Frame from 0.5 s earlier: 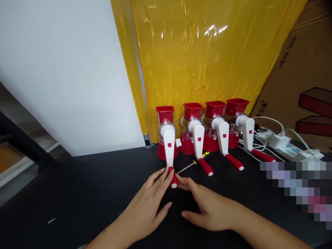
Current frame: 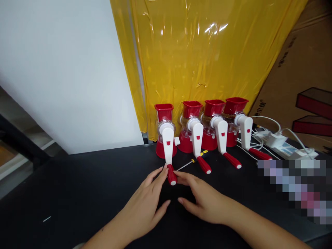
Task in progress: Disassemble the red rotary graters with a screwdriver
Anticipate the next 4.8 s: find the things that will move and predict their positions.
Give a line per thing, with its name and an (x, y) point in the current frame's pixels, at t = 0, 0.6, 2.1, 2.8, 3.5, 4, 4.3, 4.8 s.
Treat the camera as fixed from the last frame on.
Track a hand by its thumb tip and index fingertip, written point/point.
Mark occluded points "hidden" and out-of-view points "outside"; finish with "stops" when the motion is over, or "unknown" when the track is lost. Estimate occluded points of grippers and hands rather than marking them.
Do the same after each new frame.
left hand: (163, 198)/(170, 169) (165, 198)/(173, 178) (166, 199)/(174, 182) (165, 198)/(174, 182) (165, 200)/(173, 184) (165, 201)/(176, 186) stops
right hand: (182, 203)/(173, 173) (182, 202)/(170, 178) (182, 202)/(169, 178) (182, 206)/(170, 176) (182, 206)/(171, 176) (182, 209)/(170, 175) (181, 204)/(168, 180) (182, 205)/(168, 179)

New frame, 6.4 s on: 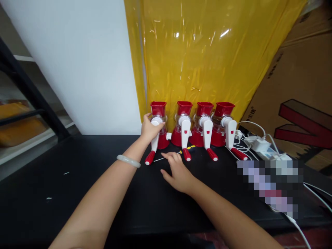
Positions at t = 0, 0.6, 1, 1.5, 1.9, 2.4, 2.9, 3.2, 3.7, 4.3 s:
red grater base with white knob: (161, 141) (148, 145) (137, 150) (144, 175) (143, 186) (142, 181) stops
red food pusher: (158, 108) (147, 110) (134, 112) (142, 130) (146, 138) (136, 131) (138, 131) (137, 131) (136, 127) (138, 114)
white crank handle with red grip: (155, 142) (134, 140) (117, 148) (120, 168) (121, 176) (125, 162) stops
perforated metal grater drum: hidden (151, 124) (137, 129) (145, 151) (147, 161) (145, 158) stops
clear plastic grater housing: (160, 120) (147, 126) (134, 130) (139, 157) (139, 167) (137, 157) stops
left hand: (164, 123)/(151, 113) (143, 124)/(141, 112) (124, 124)/(124, 115) (128, 145)/(129, 133) (133, 154)/(136, 139) (130, 148)/(140, 112) (139, 141)/(147, 107) (137, 141)/(146, 108) (135, 138)/(139, 99) (139, 134)/(143, 98)
right hand: (163, 171)/(161, 153) (158, 168)/(159, 154) (158, 174)/(160, 156) (160, 150)/(168, 127) (141, 145)/(149, 119) (138, 144)/(137, 119) (149, 142)/(147, 115) (146, 142)/(146, 115) (147, 139)/(148, 107) (150, 126)/(155, 95)

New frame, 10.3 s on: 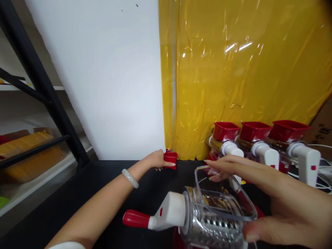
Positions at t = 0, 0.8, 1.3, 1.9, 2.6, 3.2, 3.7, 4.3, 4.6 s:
red food pusher: (170, 160) (172, 158) (171, 157) (177, 165) stops
white crank handle with red grip: (164, 214) (164, 214) (164, 214) (164, 214) (152, 226) (152, 216) (158, 209) (158, 216) (157, 211)
perforated metal grater drum: (216, 226) (216, 226) (216, 226) (216, 226) (216, 226) (216, 226) (216, 226) (215, 219) (215, 216)
clear plastic grater housing: hidden (220, 213) (220, 214) (226, 233) (216, 219) (213, 216) (215, 221) (222, 224) (222, 224)
left hand: (175, 165)/(165, 164) (177, 167)/(170, 161) (178, 167)/(170, 162) (176, 181)/(174, 171) (185, 192)/(191, 184) (184, 194)/(192, 188) (184, 200)/(185, 184) (183, 202)/(181, 205) (184, 199)/(181, 204)

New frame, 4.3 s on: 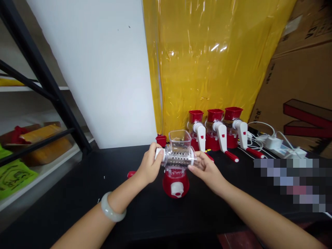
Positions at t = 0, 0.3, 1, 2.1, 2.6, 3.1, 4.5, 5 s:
white crank handle with red grip: (150, 164) (149, 162) (149, 167) (128, 183) (142, 189) (143, 189) (139, 179) (139, 179)
perforated metal grater drum: (179, 157) (179, 155) (180, 160) (179, 158) (185, 158) (206, 161) (182, 134) (176, 144)
clear plastic grater housing: (179, 151) (179, 151) (179, 151) (179, 151) (179, 151) (179, 151) (178, 155) (178, 158)
left hand: (163, 150)/(163, 154) (163, 150)/(162, 154) (160, 152)/(159, 156) (144, 152)/(141, 162) (153, 159)/(153, 168) (153, 162)/(150, 168) (169, 177)/(166, 153) (172, 187)/(171, 163)
right hand: (189, 168)/(189, 160) (185, 166)/(178, 157) (186, 166)/(180, 162) (185, 164)/(180, 160) (191, 165)/(185, 159) (216, 165)/(207, 157) (180, 127)/(181, 126) (170, 141)/(170, 141)

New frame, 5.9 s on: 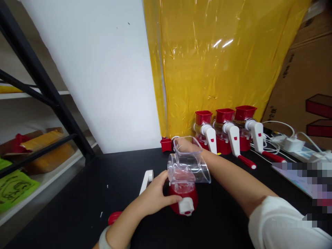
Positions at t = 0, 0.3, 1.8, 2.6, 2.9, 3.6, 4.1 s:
left hand: (181, 198)/(178, 171) (181, 198)/(178, 172) (171, 178)/(175, 168) (171, 179)/(173, 170) (171, 179)/(174, 169) (171, 179)/(175, 170) (171, 177)/(175, 170)
right hand: (176, 149)/(173, 149) (174, 148)/(172, 147) (182, 156)/(176, 139) (182, 161)/(174, 143) (182, 162)/(173, 143) (190, 160)/(173, 137) (192, 154)/(184, 127)

